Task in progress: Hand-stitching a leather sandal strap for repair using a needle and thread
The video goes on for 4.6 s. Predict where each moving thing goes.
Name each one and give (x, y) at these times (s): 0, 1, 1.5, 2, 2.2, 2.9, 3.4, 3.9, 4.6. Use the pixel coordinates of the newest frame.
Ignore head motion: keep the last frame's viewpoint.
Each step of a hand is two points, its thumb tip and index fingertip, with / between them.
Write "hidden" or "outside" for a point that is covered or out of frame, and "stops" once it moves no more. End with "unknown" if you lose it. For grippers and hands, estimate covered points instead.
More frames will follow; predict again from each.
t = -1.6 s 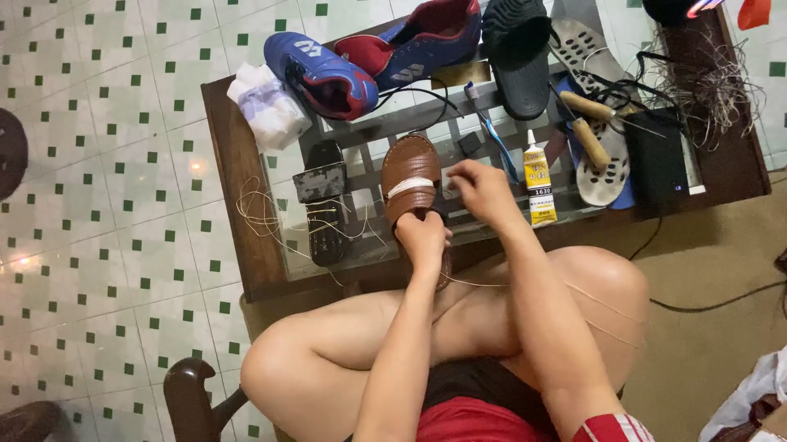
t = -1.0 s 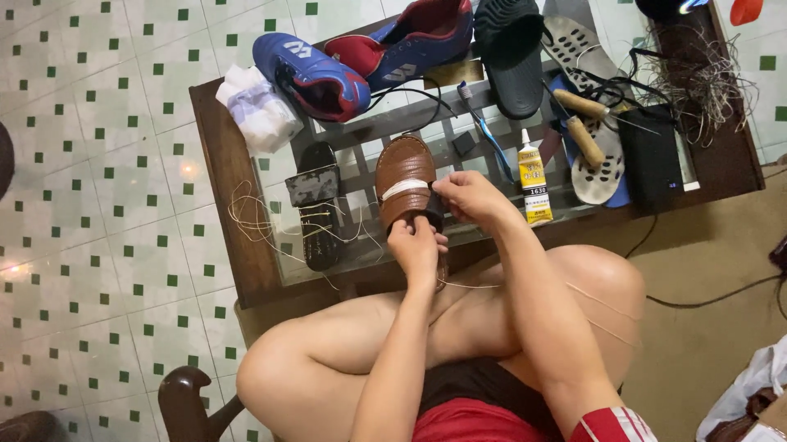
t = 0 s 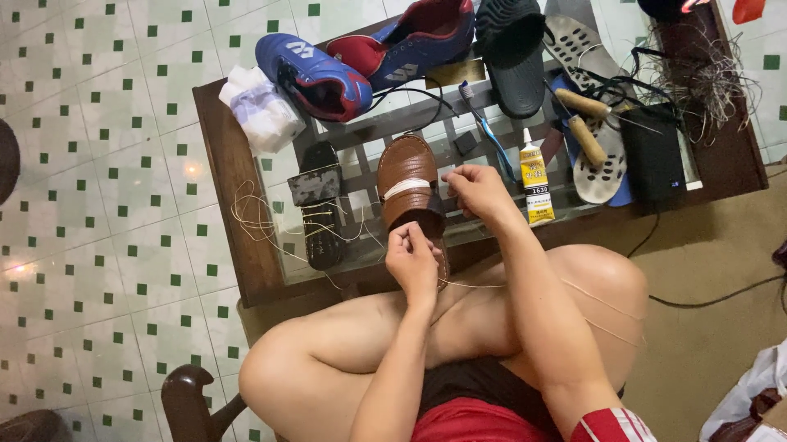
long beige stitching thread: (489, 286) (489, 288) (487, 289) (487, 287) (480, 289) (482, 293) (478, 294) (480, 294) (500, 316)
left hand: (412, 228)/(419, 226) (415, 224)/(419, 221) (435, 210)/(436, 208) (446, 262)/(449, 256) (389, 261)/(381, 253) (380, 214)/(381, 204) (374, 211)/(378, 202) (379, 211)/(380, 195) (346, 214)/(345, 221)
right hand: (449, 176)/(446, 184) (431, 189)/(432, 196) (432, 195)/(433, 194) (468, 166)/(463, 161) (485, 158)/(478, 153) (409, 232)/(414, 232) (400, 236)/(412, 228) (404, 234)/(410, 236) (432, 279)/(436, 273)

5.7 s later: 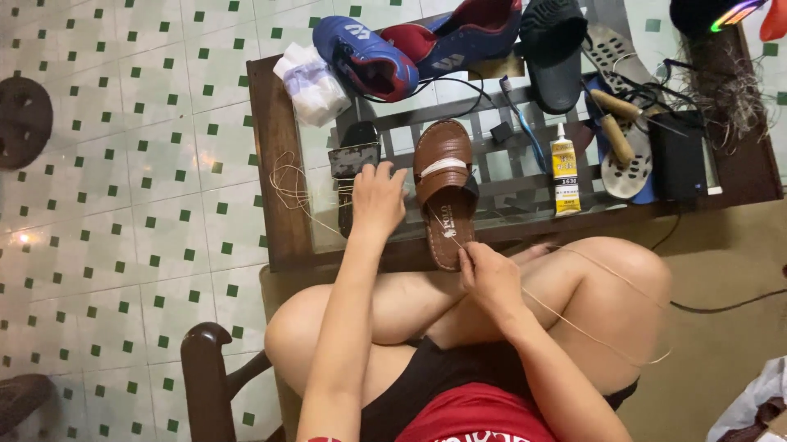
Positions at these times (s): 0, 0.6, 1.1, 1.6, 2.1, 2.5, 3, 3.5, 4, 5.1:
long beige stitching thread: (526, 292) (531, 298) (481, 267) (483, 286) (475, 304) (465, 288) (430, 214) (438, 224) (427, 230) (441, 250)
left hand: (404, 191)/(402, 172) (396, 191)/(393, 189) (424, 236)/(431, 238) (435, 236)/(440, 239) (436, 235)/(445, 235) (441, 234)/(448, 236) (439, 242)/(444, 234) (419, 232)/(427, 233) (428, 254)/(432, 255) (449, 288)/(444, 282)
right hand: (461, 253)/(465, 254) (466, 256)/(468, 259) (481, 268)/(489, 288) (488, 294)/(494, 309) (487, 328)/(486, 335) (470, 312)/(468, 304) (436, 220)/(434, 219) (447, 232)/(449, 230) (433, 231)/(434, 231) (440, 211)/(434, 210)

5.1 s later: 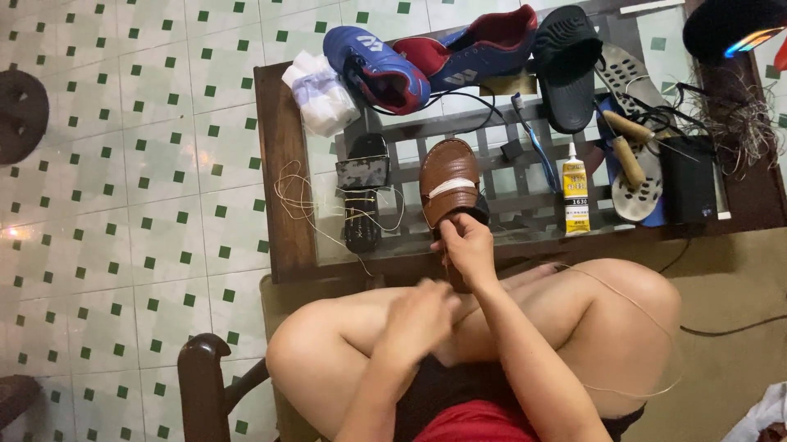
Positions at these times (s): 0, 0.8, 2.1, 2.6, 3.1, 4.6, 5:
long beige stitching thread: (445, 264) (439, 261) (432, 226) (433, 224) (432, 223) (440, 271) (437, 268)
left hand: (454, 304)/(447, 297) (423, 211)/(427, 205) (418, 203)/(421, 205) (412, 201)/(419, 204) (420, 220)/(426, 223) (415, 214)/(419, 218) (418, 222)/(421, 226)
right hand: (445, 225)/(439, 224) (449, 223)/(441, 222) (447, 233)/(442, 237) (445, 235)/(440, 237) (446, 233)/(442, 232) (425, 212)/(426, 208) (418, 211)/(420, 205)

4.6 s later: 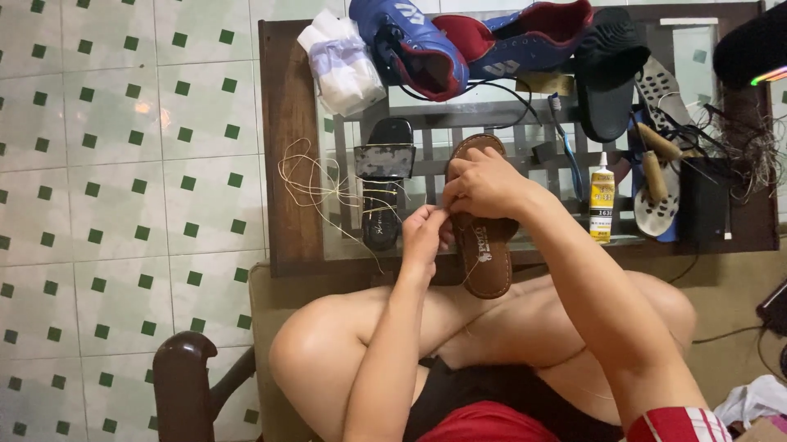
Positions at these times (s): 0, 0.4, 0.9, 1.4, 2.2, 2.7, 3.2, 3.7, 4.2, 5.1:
right hand: (456, 209)/(457, 205) (450, 209)/(453, 202) (452, 208)/(455, 204) (448, 206)/(452, 203) (451, 210)/(450, 208) (444, 197)/(448, 200) (444, 197)/(451, 201) (444, 200)/(452, 202) (481, 267)/(494, 270) (472, 234)/(479, 234)

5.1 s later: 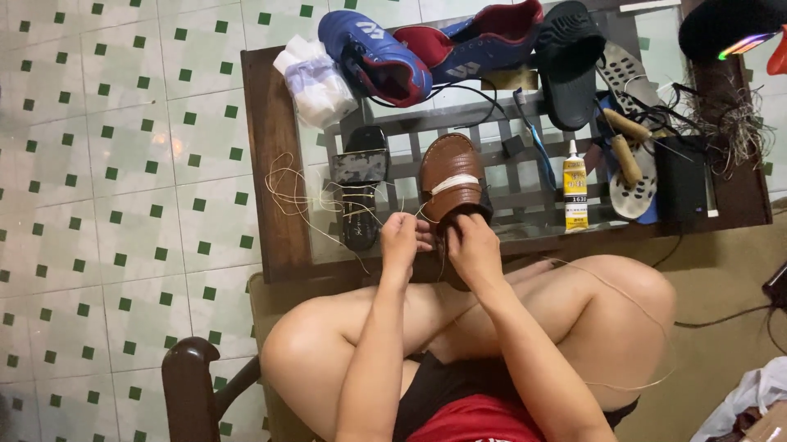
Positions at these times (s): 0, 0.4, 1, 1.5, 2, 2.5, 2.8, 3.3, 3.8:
long beige stitching thread: (443, 270) (445, 259) (441, 248) (440, 290) (480, 324) (479, 316) (472, 324) (443, 336) (464, 341)
right hand: (449, 230)/(456, 229) (432, 257)/(456, 237) (442, 254)/(452, 259) (447, 316)/(464, 307) (445, 292)/(429, 302) (440, 328)/(430, 339) (434, 346)/(440, 355) (459, 370)/(466, 370) (450, 303)/(464, 299)

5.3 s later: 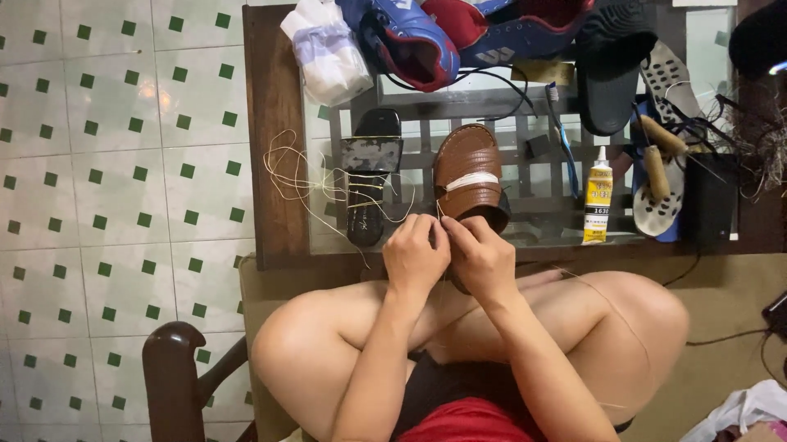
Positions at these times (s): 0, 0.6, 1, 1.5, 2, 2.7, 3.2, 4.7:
brown leather sandal: (471, 203) (471, 203) (471, 203) (467, 211) (485, 226) (493, 216) stops
long beige stitching thread: (439, 219) (442, 217) (444, 220) (453, 234) (470, 261) (473, 252) (472, 247) (472, 241)
left hand: (435, 224)/(436, 229) (438, 227)/(437, 231) (425, 223)/(432, 210) (443, 236)/(445, 225) (463, 255)/(461, 247) (467, 249)/(473, 250) (459, 245)/(464, 247) (466, 237)/(473, 237)
right hand: (455, 230)/(445, 218) (446, 228)/(439, 219) (447, 229)/(440, 225) (459, 242)/(457, 244) (475, 266)/(475, 268) (472, 263)/(472, 260) (481, 244)/(478, 246) (472, 243)/(475, 241)

